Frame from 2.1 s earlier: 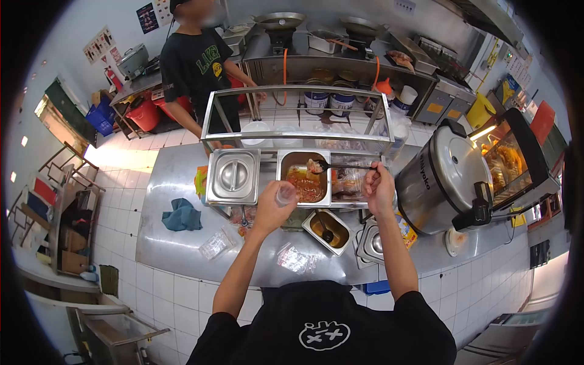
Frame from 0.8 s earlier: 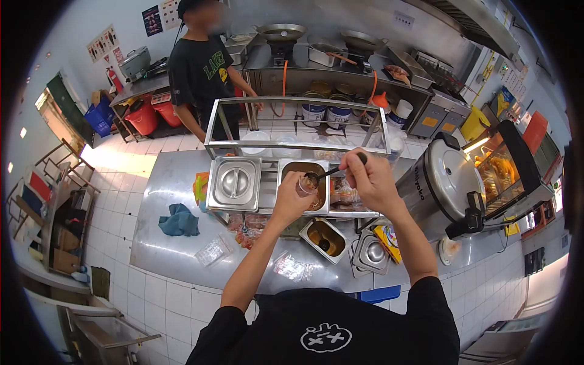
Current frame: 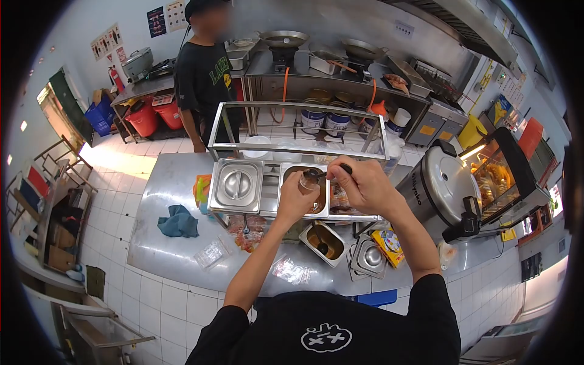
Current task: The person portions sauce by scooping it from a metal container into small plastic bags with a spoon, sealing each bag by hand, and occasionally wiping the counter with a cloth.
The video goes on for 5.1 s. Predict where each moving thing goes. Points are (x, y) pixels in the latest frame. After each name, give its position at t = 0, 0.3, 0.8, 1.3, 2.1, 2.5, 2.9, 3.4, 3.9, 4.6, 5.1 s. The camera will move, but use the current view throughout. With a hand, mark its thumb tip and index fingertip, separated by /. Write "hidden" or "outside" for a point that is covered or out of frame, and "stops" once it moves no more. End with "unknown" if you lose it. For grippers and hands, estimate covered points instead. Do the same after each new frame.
black long-handled spoon: (325, 172) (325, 174) (327, 175) (330, 175) (318, 199) (321, 204) stops
small clear plastic bag: (308, 184) (307, 183) (307, 182) (308, 182) (270, 217) (282, 244) (299, 251) (284, 268) (240, 261) (220, 260) (225, 254)
left hand: (317, 189)/(312, 180) (317, 188)/(311, 181) (318, 186)/(311, 179) (319, 186)/(312, 179) (285, 221)/(278, 212) (295, 246)/(287, 233) (308, 257)/(294, 236) (280, 262)/(279, 251) (229, 255)/(231, 253) (212, 257)/(213, 253) (222, 252)/(224, 250)
right hand: (333, 171)/(333, 173) (334, 174)/(334, 175) (338, 175)/(337, 176) (341, 173)/(340, 178) (335, 183)/(329, 187) (336, 236)/(343, 224) (305, 263)/(310, 258) (298, 262)/(300, 260) (254, 259)/(255, 256) (230, 261)/(232, 260) (232, 264)/(236, 264)

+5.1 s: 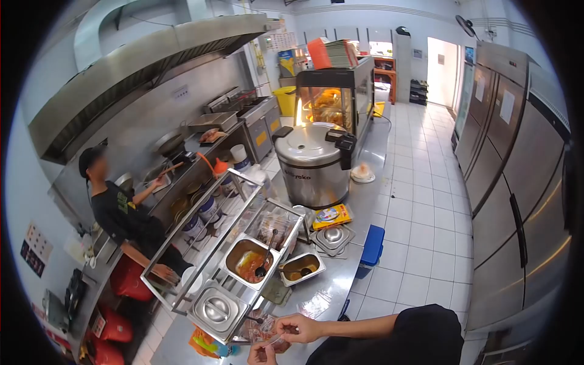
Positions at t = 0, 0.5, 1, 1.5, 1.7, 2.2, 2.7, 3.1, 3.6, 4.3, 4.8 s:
small clear plastic bag: (271, 342) (277, 340) (272, 354) outside outside (261, 364) (264, 322) hidden hidden hidden hidden
small clear plastic bag: hidden hidden hidden hidden hidden hidden hidden hidden hidden (312, 309) (348, 293)
left hand: (269, 345)/(267, 343) (276, 341)/(274, 342) (268, 356)/(265, 355) outside outside outside outside outside outside (300, 337)/(288, 330) (346, 299)/(345, 300)
right hand: (282, 339)/(283, 337) (281, 338)/(282, 335) (274, 351)/(273, 347) (267, 364)/(266, 361) outside (263, 361)/(262, 360) (265, 320)/(267, 314) outside (281, 348)/(286, 346) (312, 306)/(313, 303) (353, 292)/(351, 285)

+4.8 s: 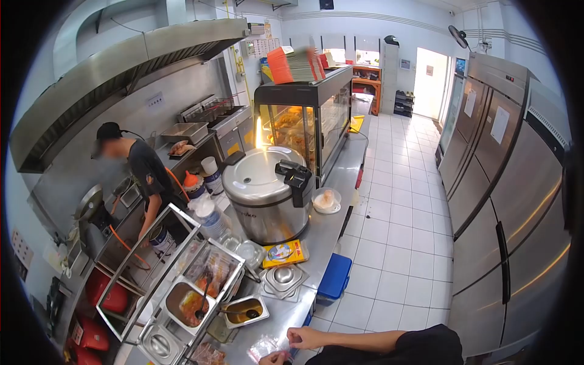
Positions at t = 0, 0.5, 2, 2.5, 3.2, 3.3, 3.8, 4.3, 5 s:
small clear plastic bag: (287, 348) (278, 359) (249, 359) (250, 360) (242, 357) (242, 358) outside outside outside
left hand: (283, 354)/(284, 353) (274, 360)/(275, 362) (249, 364)/outside (249, 363)/outside (260, 364)/(241, 354) (257, 362)/(240, 355) (251, 364)/(240, 358) outside/(242, 358) outside/(245, 360)
right hand: (292, 347)/(291, 339) (280, 364)/(275, 355) (249, 358)/(257, 355) (255, 364)/(260, 356) outside/(258, 361) (246, 363)/(255, 358) outside outside outside

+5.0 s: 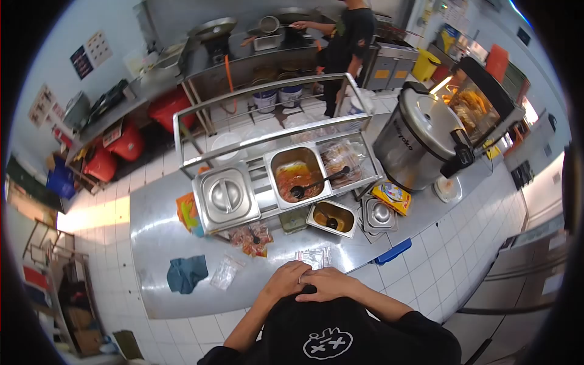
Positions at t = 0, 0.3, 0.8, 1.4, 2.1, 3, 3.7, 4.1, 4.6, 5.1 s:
black long-handled spoon: (320, 181) (320, 181) (315, 171) (303, 174) (314, 177) (315, 179) (324, 181) (329, 173) (333, 171) (335, 170)
small clear plastic bag: (302, 278) (281, 272) (287, 276) (281, 273) (285, 275) (284, 275) (281, 273) (280, 273) (276, 267) (263, 202)
left hand: (304, 281)/(308, 269) (290, 269)/(288, 263) (297, 275)/(295, 268) (291, 271)/(289, 267) (294, 274)/(293, 268) (293, 273)/(292, 268) (290, 272)/(289, 267) (289, 270)/(287, 265) (290, 268)/(287, 259) (277, 205)/(270, 193)
right hand: (301, 300)/(302, 286) (356, 195)/(354, 193) (318, 169)/(314, 171) (305, 168)/(303, 178) (322, 160)/(319, 174) (322, 161)/(319, 176) (336, 160)/(332, 173) (339, 154)/(335, 166) (346, 159)/(338, 166) (357, 162)/(347, 165)

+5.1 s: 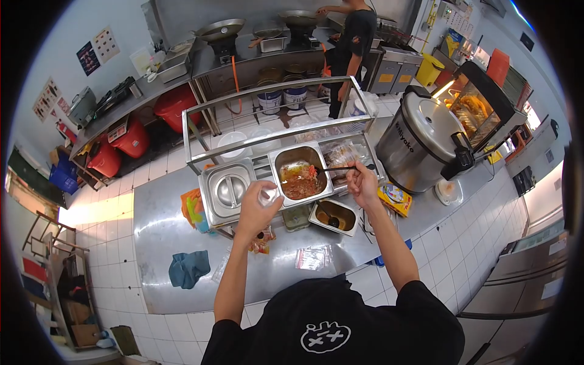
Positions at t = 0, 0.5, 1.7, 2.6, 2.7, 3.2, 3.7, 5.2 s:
black long-handled spoon: (338, 169) (336, 158) (317, 166) (301, 150) (301, 152) (307, 156) (312, 147) (330, 159)
small clear plastic bag: (267, 196) (296, 175) (302, 171) (301, 158) (301, 156) (300, 157) (299, 152) (277, 165)
left hand: (282, 200)/(275, 188) (305, 179)/(298, 170) (311, 175)/(302, 165) (315, 156)/(305, 150) (313, 155)/(303, 149) (310, 156)/(302, 147) (314, 151)/(306, 149) (291, 157)/(281, 152)
right hand: (359, 161)/(349, 164) (370, 151)/(359, 155) (325, 155)/(324, 166) (316, 153)/(312, 157) (320, 153)/(314, 157) (327, 156)/(325, 161) (342, 142)/(332, 150) (353, 158)/(342, 162)

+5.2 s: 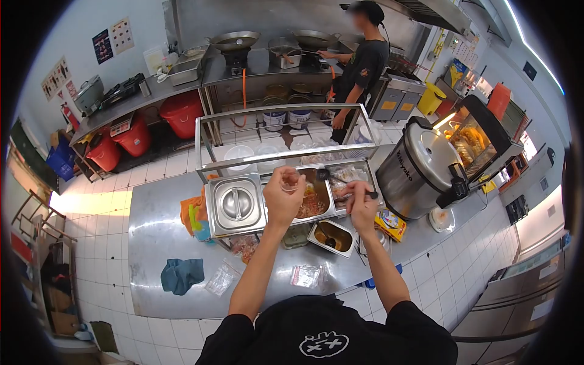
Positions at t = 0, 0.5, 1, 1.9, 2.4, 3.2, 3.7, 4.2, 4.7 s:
black long-handled spoon: (345, 183) (333, 190) (338, 211) stops
small clear plastic bag: (289, 183) (292, 186) (302, 187) (314, 195) (294, 220) (307, 277) (306, 271) (296, 270) (285, 281)
teal cloth: (182, 275) (182, 275) (182, 275) (182, 275) (182, 275) (182, 275) (180, 273) (182, 284) (211, 283)
left hand: (303, 178)/(294, 171) (300, 184)/(293, 178) (307, 187)/(301, 178) (321, 197)/(315, 187) (313, 218)/(307, 204) (178, 274)/(170, 262) (180, 272)/(171, 277) (169, 299)/(156, 290) (193, 314)/(183, 300)
right hand: (360, 183)/(349, 187) (341, 190)/(332, 189) (350, 199)/(369, 175) (325, 206)/(342, 177) (317, 249)/(315, 229) (298, 293)/(294, 277) (299, 286)/(295, 274) (289, 282)/(286, 266) (279, 293)/(275, 274)

